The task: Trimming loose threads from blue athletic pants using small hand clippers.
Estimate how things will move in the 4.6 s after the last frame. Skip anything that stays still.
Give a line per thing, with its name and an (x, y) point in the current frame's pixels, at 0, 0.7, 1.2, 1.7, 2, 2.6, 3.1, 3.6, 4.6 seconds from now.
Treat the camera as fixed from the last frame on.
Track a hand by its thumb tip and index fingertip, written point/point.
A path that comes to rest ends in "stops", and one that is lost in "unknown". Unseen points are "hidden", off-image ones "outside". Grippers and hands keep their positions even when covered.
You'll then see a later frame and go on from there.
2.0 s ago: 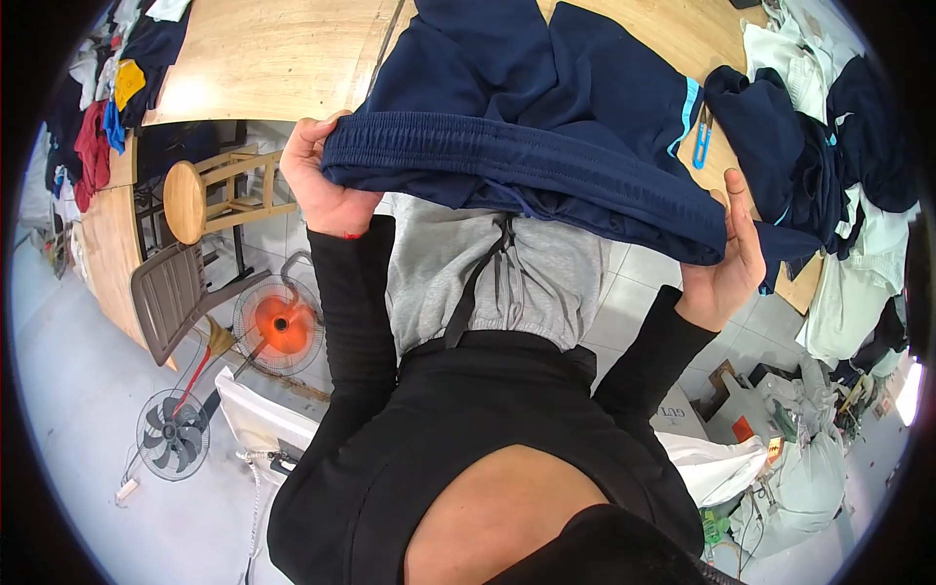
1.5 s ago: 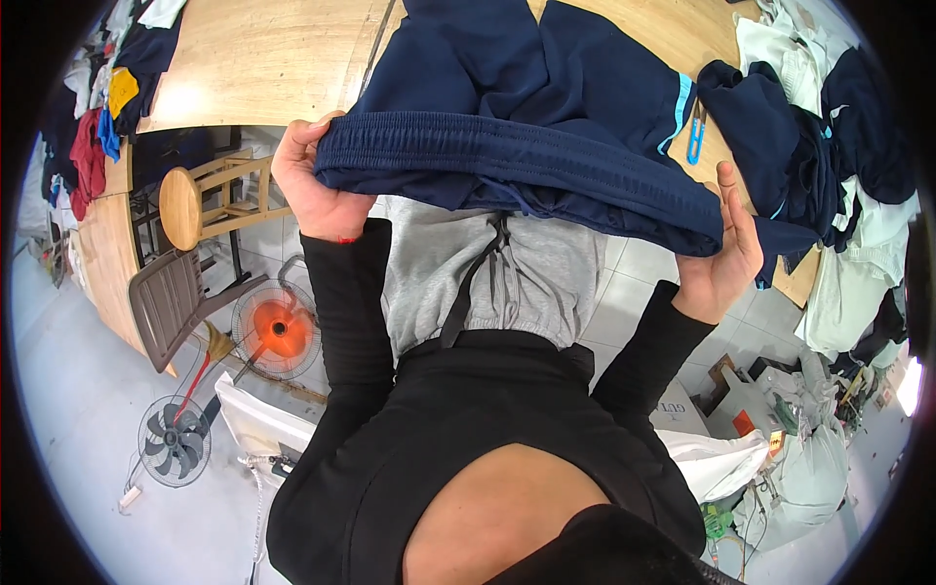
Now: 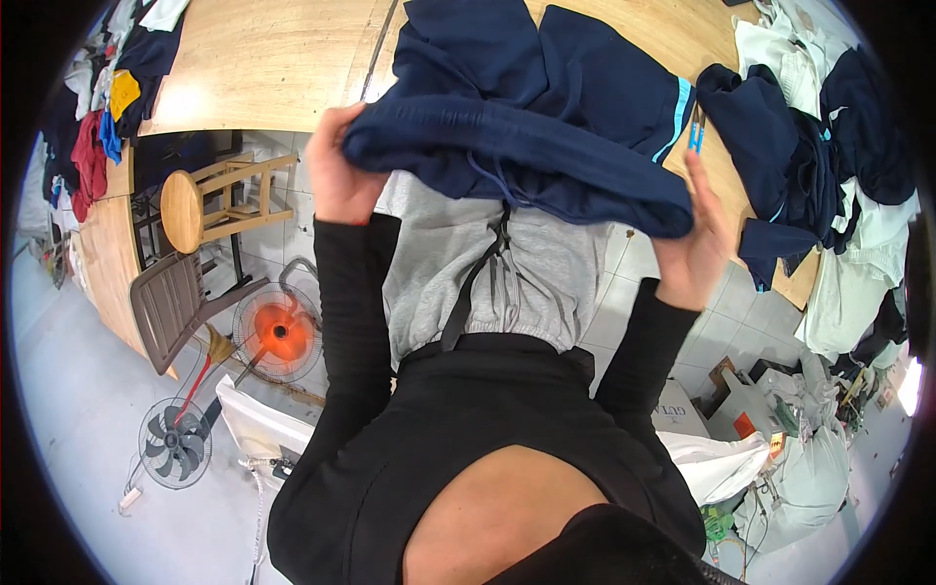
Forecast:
navy athletic shorts with light blue stripes: (526, 110) (547, 105) (547, 130) (551, 117) (551, 110) outside outside outside outside
left hand: (354, 105)/(375, 104) (487, 161)/(496, 146) (448, 183)/(441, 184) (446, 164)/(453, 149) (506, 118)/(510, 115) outside outside outside outside
right hand: (698, 180)/(680, 149) (640, 215)/(653, 204) (655, 217)/(699, 243) (678, 201)/(713, 217) (649, 169)/(659, 136) outside outside outside outside

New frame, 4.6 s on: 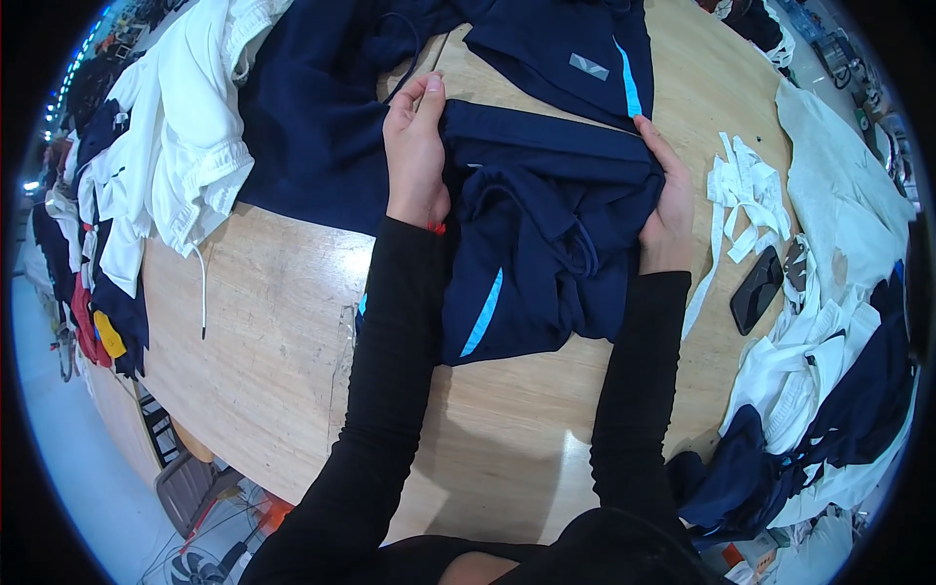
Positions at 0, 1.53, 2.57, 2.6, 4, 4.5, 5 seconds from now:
navy athletic shorts with light blue stripes: (538, 227) (532, 221) (531, 222) (530, 222) (525, 221) (527, 211) (523, 207)
left hand: (433, 76)/(440, 76) (361, 93)/(415, 73) (361, 89)/(412, 72) (362, 89)/(412, 73) (412, 103)/(424, 67) (436, 104)/(424, 105) (424, 99)/(397, 121)
right hand: (648, 127)/(634, 116) (684, 132)/(663, 121) (676, 128)/(658, 118) (676, 128)/(658, 119) (604, 147)/(610, 103) (641, 143)/(660, 145) (645, 139)/(668, 159)

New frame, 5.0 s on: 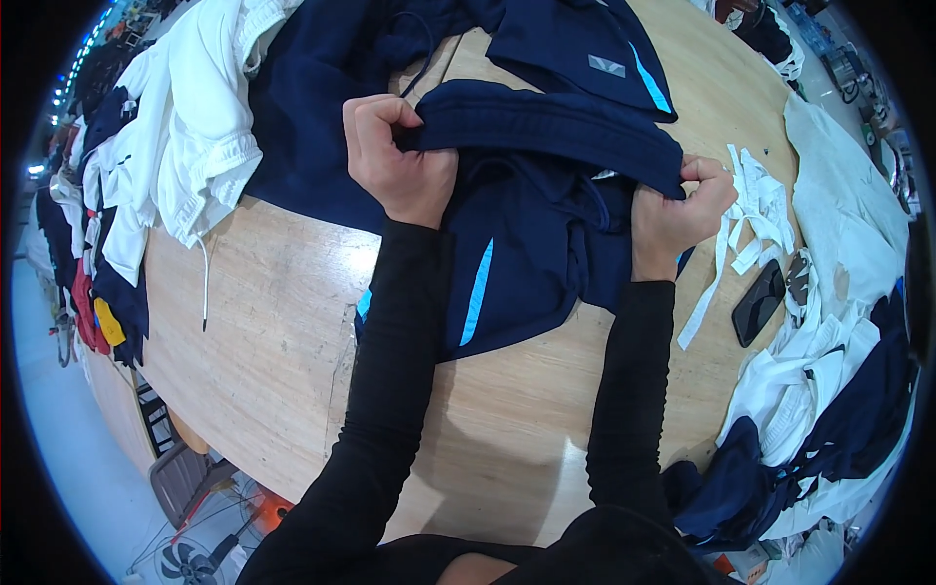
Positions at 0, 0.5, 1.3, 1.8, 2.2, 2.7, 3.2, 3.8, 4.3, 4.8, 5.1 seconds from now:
navy athletic shorts with light blue stripes: (534, 212) (537, 211) (535, 221) (552, 218) (548, 217) (544, 217) (543, 217) (546, 206) (550, 199) (577, 296) (440, 436)
left hand: (440, 99)/(411, 120) (455, 92)/(410, 123) (469, 128)/(443, 124) (473, 113)/(444, 111) (476, 117)/(446, 113) (476, 119)/(444, 114) (476, 118)/(445, 113) (479, 108)/(448, 104) (486, 100)/(458, 95) (498, 369)/(496, 354) (414, 528)/(410, 509)
right hand: (656, 149)/(678, 170) (665, 149)/(683, 169) (655, 129)/(663, 137) (824, 202)/(788, 147) unknown

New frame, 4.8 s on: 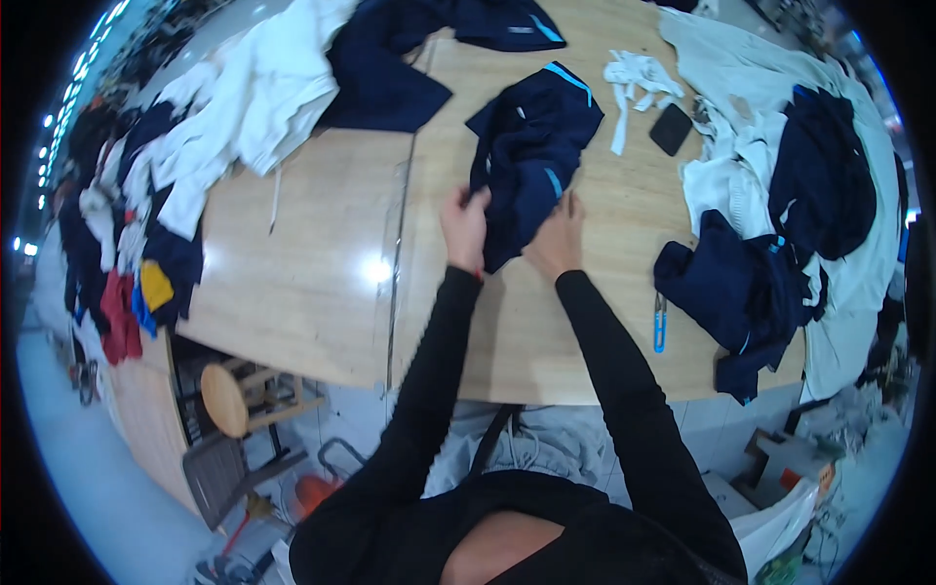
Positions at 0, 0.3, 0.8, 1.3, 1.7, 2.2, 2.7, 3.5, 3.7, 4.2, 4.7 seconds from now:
navy athletic shorts with light blue stripes: (529, 158) (458, 274) (465, 349) (503, 378) (503, 383) (504, 386) (504, 383) (486, 360) stops
small blue thread clippers: (660, 323) (657, 324) (652, 325) (603, 504) (609, 485) (590, 480) (594, 478) (606, 354) stops
left hand: (485, 191)/(482, 188) (453, 365)/(445, 344) (465, 440)/(446, 373) (536, 459)/(528, 422) (539, 470)/(525, 432) (543, 470)/(525, 433) (539, 466)/(519, 427) outside unknown
right hand: (529, 234)/(541, 212) (619, 287)/(627, 273) (658, 335)/(662, 319) (572, 466)/(583, 462) (597, 452)/(597, 459) (565, 469)/(592, 461) (568, 464)/(593, 460) (591, 343)/(593, 345) (598, 344)/(599, 344) stops

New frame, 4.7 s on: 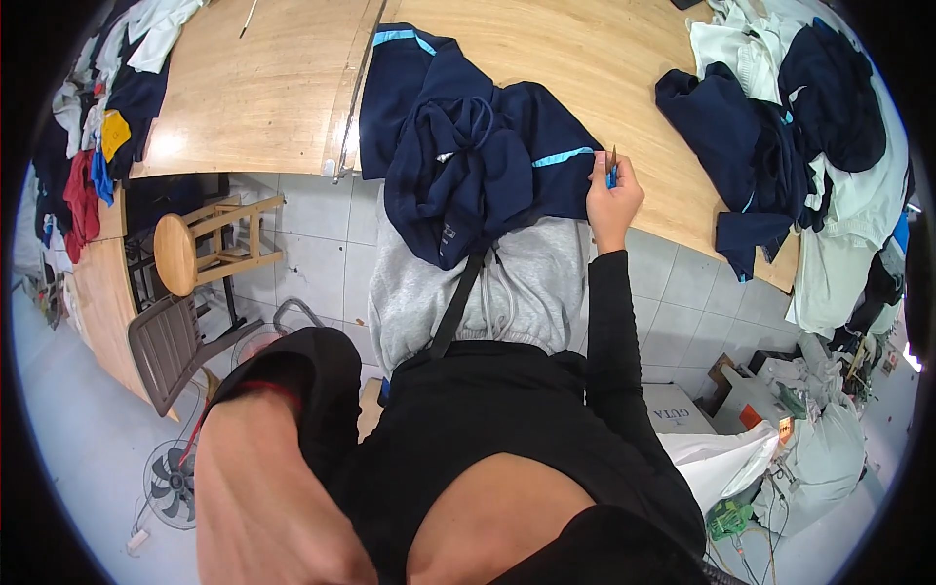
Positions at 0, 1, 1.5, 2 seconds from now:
navy athletic shorts with light blue stripes: (465, 146) (459, 142) (503, 115) (514, 119)
small blue thread clippers: (611, 171) (654, 208) (675, 228) (660, 230)
right hand: (597, 155)/(598, 159) (547, 156)/(566, 153) (661, 210)/(664, 204) (645, 202)/(645, 191)

